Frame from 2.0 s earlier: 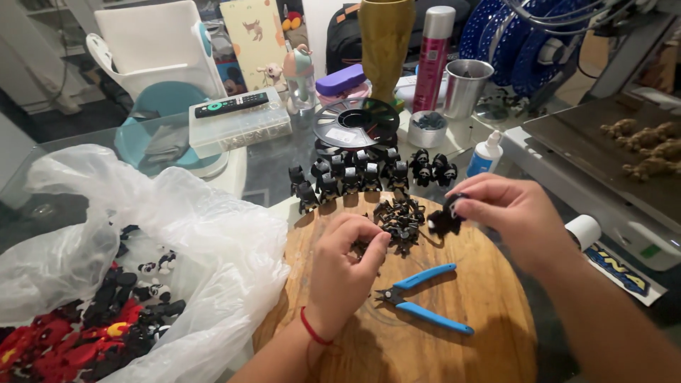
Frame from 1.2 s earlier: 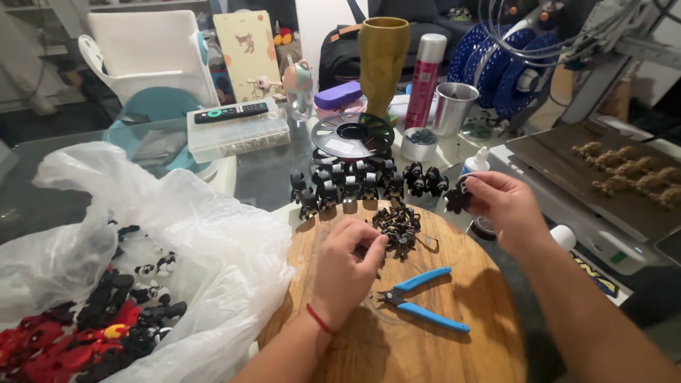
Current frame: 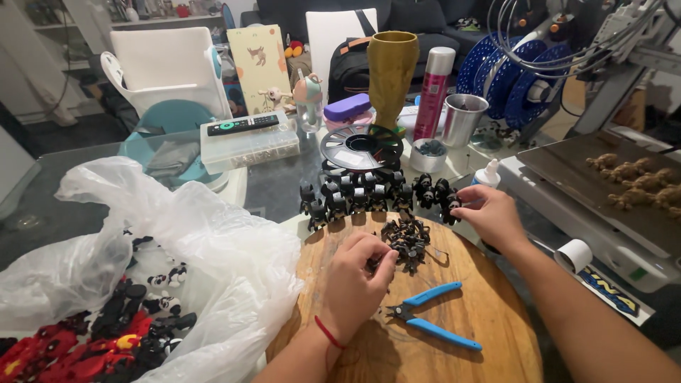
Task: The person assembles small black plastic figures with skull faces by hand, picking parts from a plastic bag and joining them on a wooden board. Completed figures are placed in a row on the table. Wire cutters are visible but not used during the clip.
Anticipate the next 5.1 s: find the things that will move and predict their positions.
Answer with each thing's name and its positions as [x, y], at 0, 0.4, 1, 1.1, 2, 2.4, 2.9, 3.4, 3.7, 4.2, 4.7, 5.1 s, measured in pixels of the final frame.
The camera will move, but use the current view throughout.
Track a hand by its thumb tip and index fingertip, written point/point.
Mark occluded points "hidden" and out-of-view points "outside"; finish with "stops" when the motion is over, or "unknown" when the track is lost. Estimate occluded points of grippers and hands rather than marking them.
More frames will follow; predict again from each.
black skull-faced figure: hidden hidden hidden hidden hidden hidden hidden hidden hidden hidden [69, 283] [324, 230]
white plastic bag of figures: [149, 283] [149, 283] [149, 283] [149, 283] [149, 283] [149, 283] [50, 382] outside outside [171, 284] stops
left hand: [393, 253]/[390, 262] [393, 252]/[388, 260] [389, 242]/[388, 247] [399, 248]/[391, 268] [114, 264]/[121, 262] [108, 283]/[127, 277] [17, 298]/[48, 246] [26, 318]/[48, 307] [59, 309]/[67, 290] [65, 310]/[78, 258] [65, 303]/[56, 269] [315, 256]/[319, 213]
right hand: [452, 212]/[456, 198] [452, 213]/[457, 198] [470, 199]/[468, 198] [463, 200]/[461, 198] [443, 202]/[447, 186] [441, 199]/[444, 186] [441, 203]/[444, 188] [442, 200]/[444, 188] [442, 200]/[444, 188] [440, 203]/[443, 193] [441, 203]/[443, 189] [422, 236]/[415, 226]

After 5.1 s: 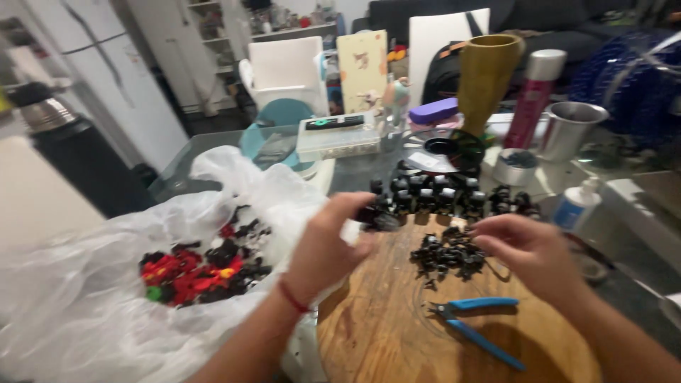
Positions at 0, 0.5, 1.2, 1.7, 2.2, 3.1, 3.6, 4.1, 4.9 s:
black skull-faced figure: [377, 216] [470, 231] [475, 236] [476, 230] [477, 230] [475, 231] [470, 237] [469, 239] [460, 240]
left hand: [367, 237]/[374, 199] [455, 244]/[459, 224] [460, 243]/[461, 234] [451, 235]/[454, 234] [463, 242]/[457, 232] [463, 247]/[459, 243] [457, 240]/[459, 232] [458, 247]/[461, 240] [457, 256]/[454, 252]
right hand: [478, 242]/[473, 231] [474, 232]/[464, 234] [479, 239]/[469, 237] [472, 245]/[469, 221] [472, 245]/[484, 210] [474, 247]/[490, 211] [470, 253]/[488, 210] [472, 259]/[479, 210] [476, 244]/[466, 233]

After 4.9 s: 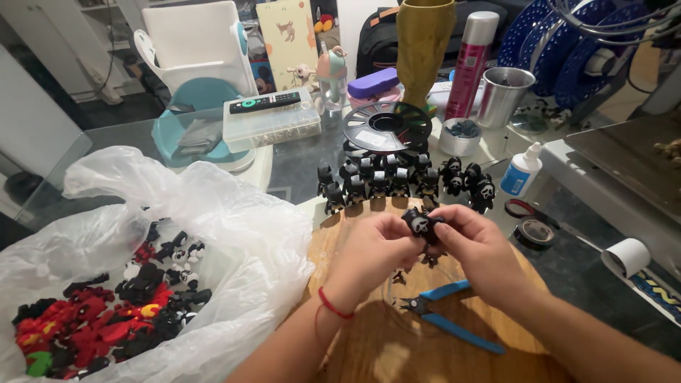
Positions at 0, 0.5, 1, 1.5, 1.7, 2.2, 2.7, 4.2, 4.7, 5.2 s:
left hand: [422, 244]/[418, 240] [423, 242]/[419, 239] [431, 235]/[428, 223] [428, 238]/[426, 224] [425, 233]/[422, 221] [422, 233]/[420, 219] [419, 233]/[422, 220] [429, 238]/[425, 224] [432, 240]/[427, 226] [428, 234]/[427, 217]
right hand: [439, 227]/[427, 215] [440, 227]/[431, 217] [441, 226]/[434, 219] [439, 225]/[434, 220] [433, 229]/[433, 219] [434, 230]/[433, 219] [435, 226]/[428, 215] [438, 225]/[438, 218] [439, 224]/[434, 220] [426, 235]/[427, 221]

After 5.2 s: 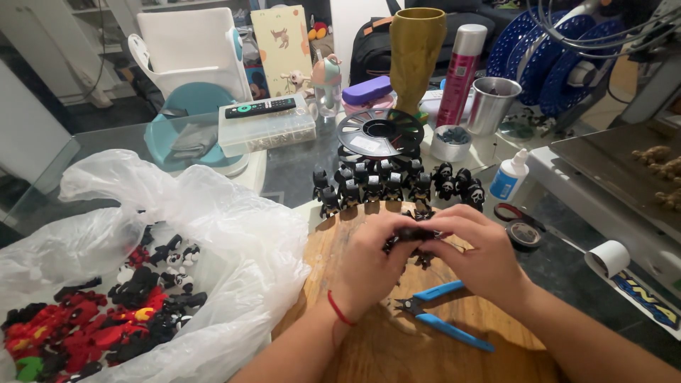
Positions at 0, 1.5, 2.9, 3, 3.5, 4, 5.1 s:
black skull-faced figure: [415, 234] [431, 224] [443, 225] [440, 228] [439, 226] stops
left hand: [420, 238]/[419, 222] [422, 233]/[424, 233] [428, 234]/[424, 224] [432, 240]/[420, 236] [432, 236]/[428, 214] [416, 228]/[420, 221] [421, 233]/[419, 225]
right hand: [419, 239]/[420, 226] [427, 233]/[420, 221] [439, 236]/[433, 221] [438, 235]/[433, 223] [439, 234]/[436, 218] [433, 238]/[431, 221] [440, 228]/[432, 217]

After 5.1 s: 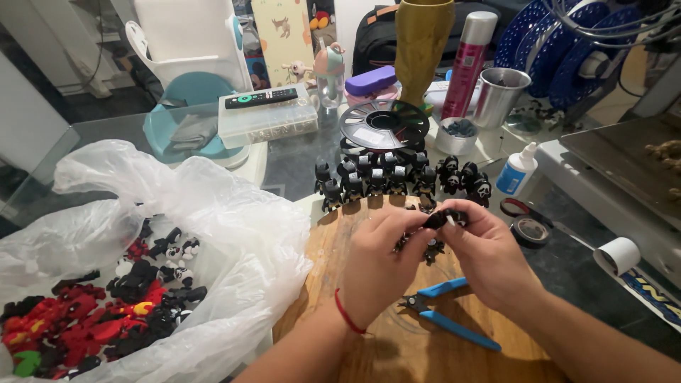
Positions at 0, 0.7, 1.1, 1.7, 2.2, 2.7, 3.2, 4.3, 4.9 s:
black skull-faced figure: [443, 219] [439, 221] [441, 222] [438, 220] [440, 223] [436, 221] [435, 231] [448, 211] [465, 210]
left hand: [427, 230]/[425, 222] [416, 222]/[423, 215] [427, 228]/[425, 217] [426, 224]/[425, 213] [421, 223]/[427, 216] [413, 221]/[426, 209] [405, 220]/[419, 203] [404, 212]/[403, 200] [397, 210]/[400, 208]
right hand: [445, 224]/[438, 213] [442, 226]/[435, 213] [442, 228]/[437, 212] [441, 225]/[433, 210] [444, 228]/[436, 215] [445, 222]/[430, 211] [435, 235]/[431, 219] [445, 224]/[445, 197] [469, 214]/[457, 197]

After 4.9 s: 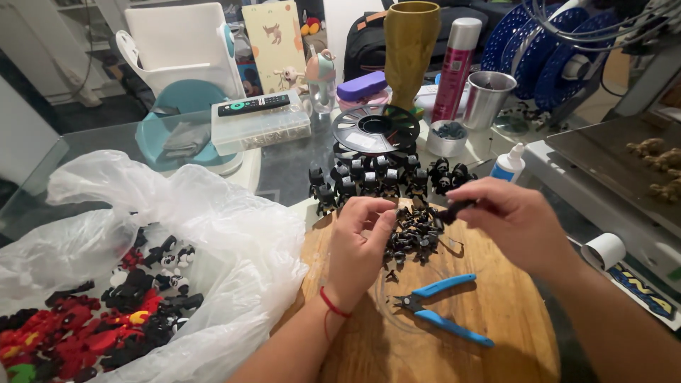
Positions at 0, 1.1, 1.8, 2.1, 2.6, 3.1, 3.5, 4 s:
black skull-faced figure: [456, 210] [490, 195] [437, 233] [442, 228] [448, 234] [499, 193] [467, 190] [446, 190]
left hand: [390, 212]/[393, 210] [407, 222]/[411, 225] [446, 262]/[430, 224] [441, 251]/[411, 222] [435, 255]/[392, 204] [429, 246]/[402, 206] [429, 243]/[398, 204] [432, 246]/[404, 206]
right hand: [460, 213]/[448, 198] [503, 181]/[498, 165] [444, 221]/[442, 196] [450, 216]/[451, 193] [452, 222]/[449, 192] [495, 193]/[508, 159] [462, 181]/[459, 171] [446, 190]/[445, 181]

